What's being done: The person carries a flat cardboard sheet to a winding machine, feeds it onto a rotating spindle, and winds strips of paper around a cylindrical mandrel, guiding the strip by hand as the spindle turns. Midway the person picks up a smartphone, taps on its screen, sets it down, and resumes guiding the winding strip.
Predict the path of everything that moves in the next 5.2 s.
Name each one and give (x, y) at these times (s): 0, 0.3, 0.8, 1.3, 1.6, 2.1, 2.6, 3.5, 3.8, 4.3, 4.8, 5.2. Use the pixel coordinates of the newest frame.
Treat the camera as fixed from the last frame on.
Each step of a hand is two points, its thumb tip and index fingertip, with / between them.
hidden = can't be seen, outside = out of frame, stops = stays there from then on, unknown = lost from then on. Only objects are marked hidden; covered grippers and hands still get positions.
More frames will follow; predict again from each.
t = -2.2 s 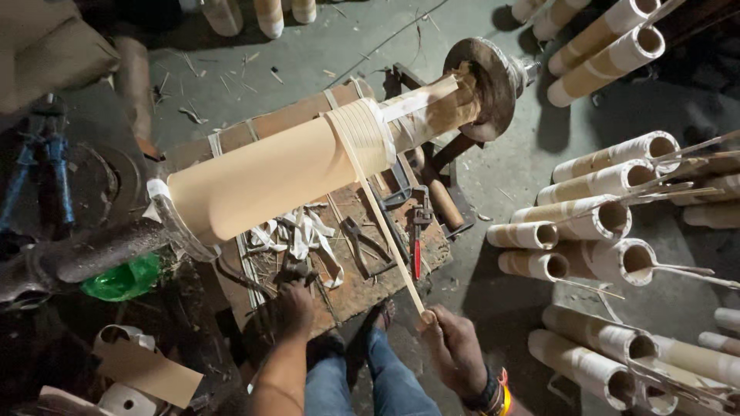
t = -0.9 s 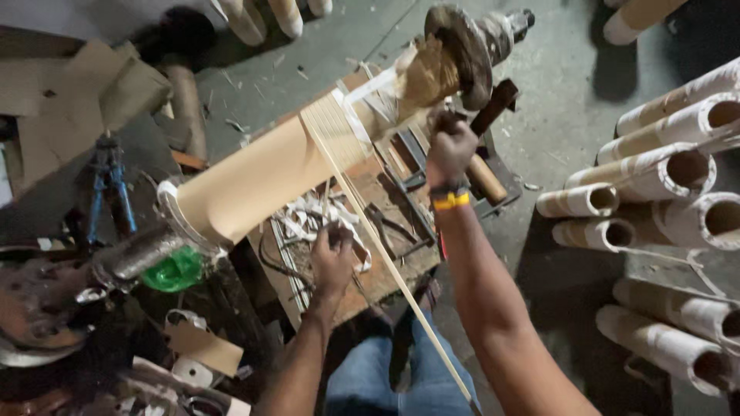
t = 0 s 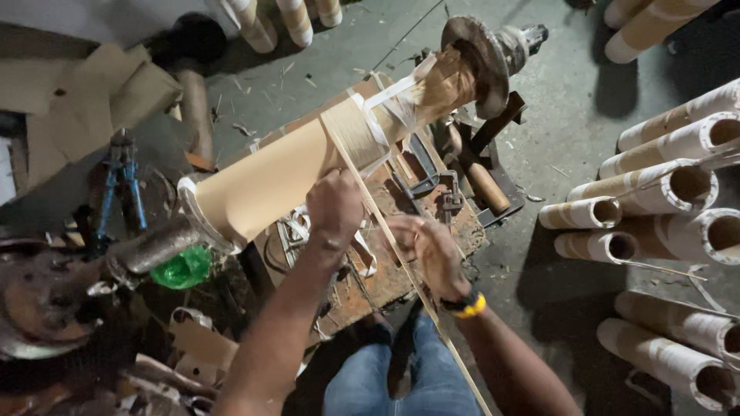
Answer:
long paper-covered winding strip: (407, 263) (394, 252) (393, 255) (396, 259) (412, 284) (408, 276) (397, 263) (397, 263) (397, 263) (397, 263) (379, 234) (379, 245)
white cloth tape: (361, 214) (350, 194) (356, 166) (345, 144) (343, 128) (315, 115) (291, 110) stops
white cloth tape: hidden hidden hidden hidden hidden hidden (413, 120) (371, 168) (363, 162) (361, 158) (360, 154) (346, 156)
left hand: (356, 177)/(351, 181) (343, 179)/(344, 180) (333, 179)/(329, 169) (318, 143)/(319, 145) (317, 128)/(317, 132) (310, 109)/(309, 112) (275, 82)/(279, 92) (304, 163)/(298, 152) (337, 178)/(335, 162) (351, 150)/(344, 143) (336, 167)/(333, 167) (314, 162)/(315, 165)
right hand: (412, 220)/(390, 216) (383, 241)/(377, 251) (376, 232)/(373, 245) (369, 210)/(365, 219) (364, 197)/(361, 207) (350, 172)/(347, 186) (444, 102)/(444, 108) (378, 197)/(381, 193) (352, 189)/(347, 186) (344, 177)/(334, 171) (396, 236)/(383, 261) (384, 242)/(387, 266)

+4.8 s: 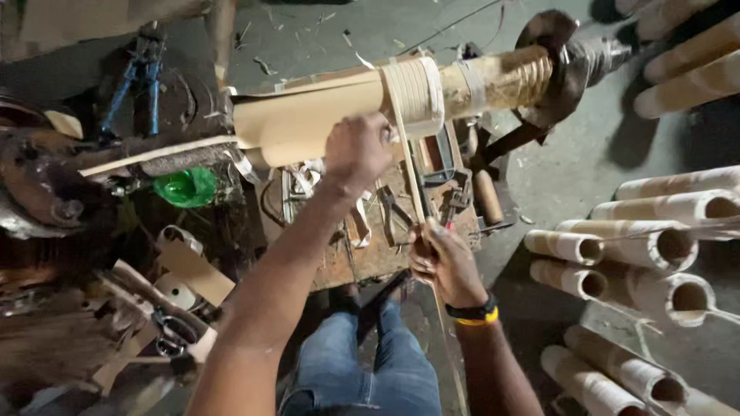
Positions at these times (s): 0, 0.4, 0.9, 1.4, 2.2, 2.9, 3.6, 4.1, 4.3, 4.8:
long paper-covered winding strip: (425, 214) (422, 225) (419, 213) (433, 273) (432, 249) (432, 249) (417, 206) (417, 204) (414, 195) (423, 259)
white cloth tape: (414, 131) (403, 128) (396, 107) (391, 62) (362, 59) (362, 59) (362, 59) hidden hidden hidden
white cloth tape: hidden hidden hidden hidden (468, 106) (410, 123) (398, 114) (398, 108) (397, 99) (379, 72)
left hand: (386, 136)/(383, 135) (370, 124)/(370, 127) (374, 109)/(364, 114) (367, 66)/(361, 70) (328, 77)/(329, 81) (390, 133)/(387, 121) (375, 116)/(372, 120) (370, 108)/(366, 113) (370, 98)/(364, 102) (382, 62)/(369, 61)
right hand: (433, 220)/(412, 240) (417, 223)/(413, 246) (408, 206)/(403, 233) (398, 162)/(392, 188) (483, 128)/(484, 123) (399, 145)/(400, 133) (412, 195)/(405, 219) (406, 187)/(404, 215) (407, 177)/(403, 204) (403, 154)/(392, 166)

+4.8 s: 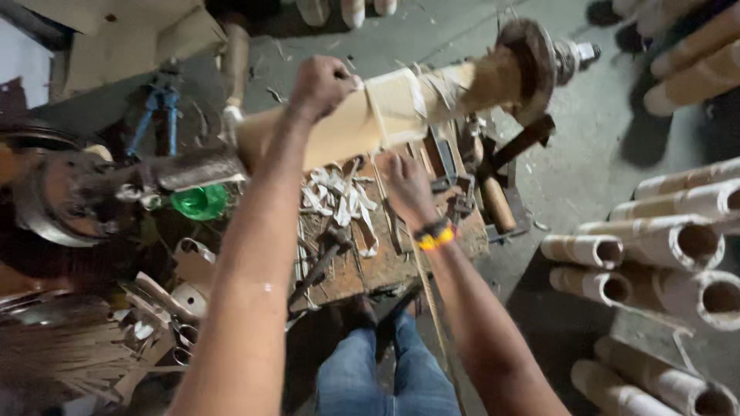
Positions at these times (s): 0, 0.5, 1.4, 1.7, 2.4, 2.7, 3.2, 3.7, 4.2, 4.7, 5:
long paper-covered winding strip: (414, 248) (415, 185) (406, 177) (426, 180) (437, 175) (414, 205) (402, 209) (400, 219) (394, 200) (395, 214) (391, 208)
flat slotted metal bar: hidden (187, 308) (187, 308) hidden hidden hidden (293, 291) (356, 115) (355, 105) (357, 101) (354, 99)
small rectangular cardboard piece: (193, 273) (193, 273) (193, 273) (156, 285) (140, 261) stops
white cloth tape: (364, 82) hidden hidden hidden hidden hidden (366, 101) hidden hidden hidden hidden
left hand: (367, 75)/(356, 75) (323, 291)/(312, 272) (280, 289)/(254, 280) (235, 294)/(207, 285) (268, 297)/(244, 286) (271, 293)/(263, 291) (285, 302)/(292, 303) (351, 134)/(368, 143) (357, 114)/(360, 119) (359, 115)/(364, 124) (354, 122)/(363, 134)
right hand: (394, 156)/(386, 169) (438, 198)/(438, 210) (426, 217)/(439, 213) (453, 192)/(449, 215) (468, 190)/(460, 198) (436, 195)/(429, 209) (412, 214)/(414, 238) (411, 249)/(413, 266) (406, 235)/(402, 256) (419, 269)/(417, 280) (415, 245)/(411, 258)

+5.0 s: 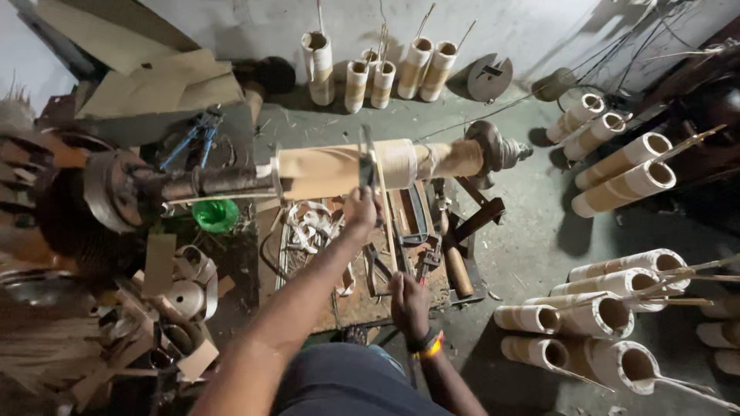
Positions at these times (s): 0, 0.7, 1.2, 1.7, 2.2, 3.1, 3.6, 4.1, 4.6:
flat slotted metal bar: (368, 164) (358, 162) (349, 168) (350, 167) (338, 166) (361, 164) stops
left hand: (366, 179)/(370, 189) (362, 173)/(371, 184) (357, 177)/(363, 185) (354, 172)/(362, 180) (353, 169)/(355, 178) (362, 179)/(362, 180) (360, 176)/(368, 181) (362, 176)/(363, 184) (362, 171)/(360, 176)
right hand: (399, 273)/(394, 286) (399, 273)/(393, 287) (400, 290)/(395, 305) (394, 253)/(390, 269) (403, 301)/(398, 317) (401, 308)/(398, 322) (393, 252)/(388, 270) (400, 298)/(395, 311) (382, 249)/(381, 251)

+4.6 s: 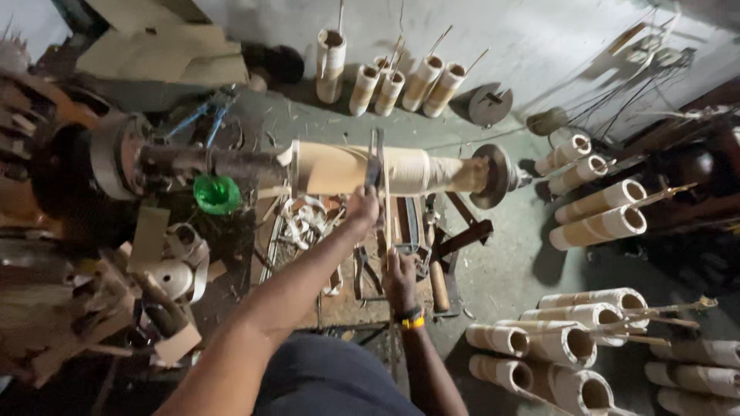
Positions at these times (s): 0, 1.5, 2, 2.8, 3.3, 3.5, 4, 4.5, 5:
long paper-covered winding strip: (388, 231) (385, 251) (384, 233) (383, 248) (382, 241) (382, 246) (378, 232) stops
flat slotted metal bar: (375, 166) (372, 169) (373, 165) (370, 164) (369, 168) (365, 177) (320, 196) (143, 309) (174, 283)
left hand: (375, 176)/(371, 180) (372, 185)/(373, 193) (369, 180)/(370, 181) (369, 178)/(371, 184) (368, 176)/(369, 187) (362, 181)/(363, 188) (317, 224)/(321, 227) (189, 306)/(163, 297) (238, 376)/(227, 384)
right hand: (386, 255)/(383, 257) (392, 311)/(385, 327) (389, 263)/(383, 278) (393, 296)/(383, 310) (391, 278)/(383, 290) (393, 307)/(385, 321) (394, 275)/(384, 289) (405, 297)/(397, 288) (399, 288)/(390, 305)

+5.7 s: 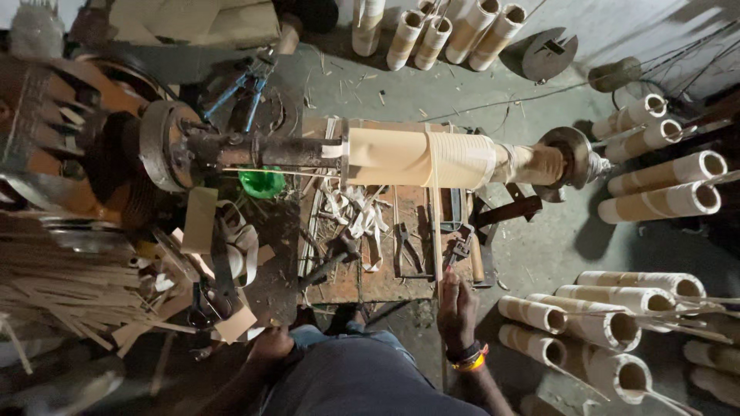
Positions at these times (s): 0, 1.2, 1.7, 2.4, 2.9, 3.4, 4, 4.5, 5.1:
flat slotted metal bar: (222, 263) (189, 274) (193, 274) (408, 168) (409, 162) (402, 157) (403, 155) (390, 158) (391, 160)
smartphone: hidden (425, 286) (447, 295) (507, 312) (520, 313) (462, 282) (453, 272) (442, 272) (439, 270)
left hand: (295, 339)/(294, 333) (239, 289)/(204, 286) (213, 305)/(215, 303) (399, 186)/(405, 191) (401, 178)/(406, 190) (399, 173)/(405, 184) (398, 172)/(398, 182) (392, 169)/(393, 172) (394, 170)/(398, 185)
right hand: (452, 274)/(442, 280) (459, 295)/(396, 296) (489, 301)/(422, 285) (540, 333)/(496, 292) (513, 356)/(499, 296) (457, 306)/(448, 273) (450, 297)/(448, 263) (445, 304)/(437, 262) (439, 300)/(435, 262)

